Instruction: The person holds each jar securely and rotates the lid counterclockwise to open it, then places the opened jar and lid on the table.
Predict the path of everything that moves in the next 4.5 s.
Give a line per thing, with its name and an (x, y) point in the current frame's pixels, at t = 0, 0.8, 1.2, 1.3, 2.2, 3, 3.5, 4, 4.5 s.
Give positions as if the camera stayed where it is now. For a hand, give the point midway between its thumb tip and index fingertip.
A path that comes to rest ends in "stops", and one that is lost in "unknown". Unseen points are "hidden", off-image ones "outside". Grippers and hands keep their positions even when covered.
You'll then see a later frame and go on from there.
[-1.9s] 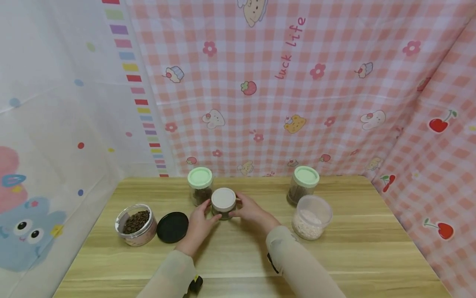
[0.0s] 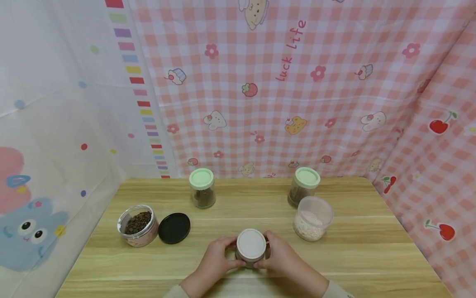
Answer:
left hand: (242, 246) (245, 244) (251, 244) stops
right hand: (254, 249) (255, 238) (248, 239) (247, 239) (246, 244) (245, 240) stops

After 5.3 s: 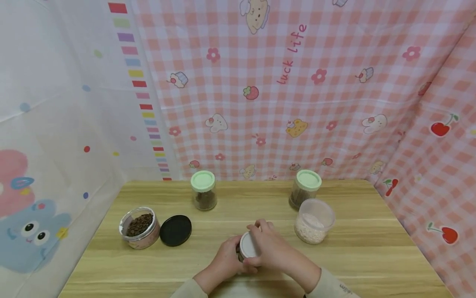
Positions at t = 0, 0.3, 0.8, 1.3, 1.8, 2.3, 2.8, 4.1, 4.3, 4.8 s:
white jar lid: (253, 245) (253, 247) (252, 247) (252, 248) (252, 247) (252, 247) (252, 248) (253, 245) (253, 246) (265, 235)
right hand: (244, 240) (243, 244) (244, 244) (243, 245) (244, 243) (244, 243) (242, 243) (246, 241) (247, 243) (263, 231)

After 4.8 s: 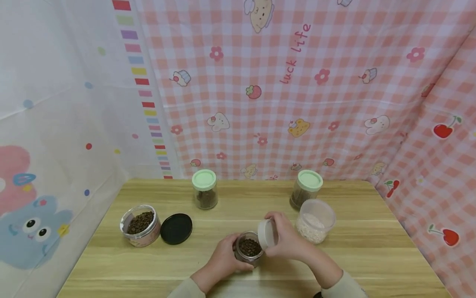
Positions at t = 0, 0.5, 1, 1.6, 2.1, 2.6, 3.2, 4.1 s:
short glass jar of coffee beans: (248, 249) (248, 248) (247, 249) (247, 248) (247, 248) (237, 249) (188, 251) (150, 256)
white jar lid: (266, 235) (272, 246) (277, 250) (275, 252) (274, 252) (265, 253) (217, 258) (182, 258)
left hand: (248, 245) (245, 244) (245, 245) (245, 244) (246, 243) (237, 244) (189, 248) (153, 256)
right hand: (264, 231) (269, 240) (274, 245) (272, 250) (271, 247) (261, 249) (217, 255) (184, 256)

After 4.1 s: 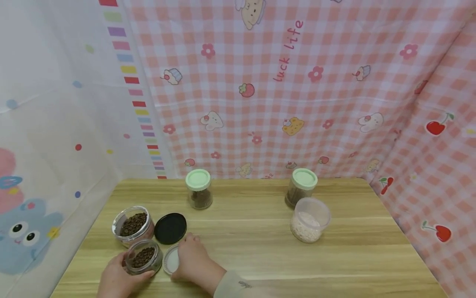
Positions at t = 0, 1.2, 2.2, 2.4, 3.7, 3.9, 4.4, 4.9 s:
tall clear jar with dark contents: (199, 197) (199, 197) (199, 197) (199, 197) (209, 208) (215, 214) (234, 240) (246, 255)
mint green jar lid: (198, 179) (198, 179) (198, 179) (198, 179) (207, 190) (212, 196) (234, 222) (247, 236)
left hand: (146, 258) (146, 255) (185, 192) (189, 189) (202, 196) (208, 203) (226, 227) (238, 240)
right hand: (178, 257) (175, 256) (218, 199) (218, 193) (213, 198) (219, 204) (234, 227) (247, 241)

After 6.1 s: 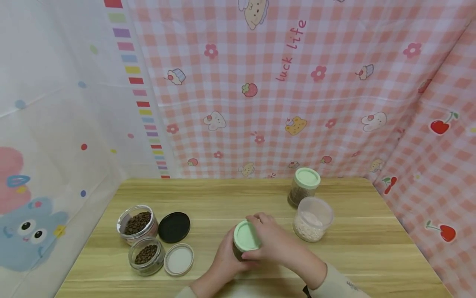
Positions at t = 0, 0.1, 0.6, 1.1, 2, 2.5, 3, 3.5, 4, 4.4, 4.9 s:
right hand: (243, 231) (242, 231) (240, 231) (240, 232) (237, 237) stops

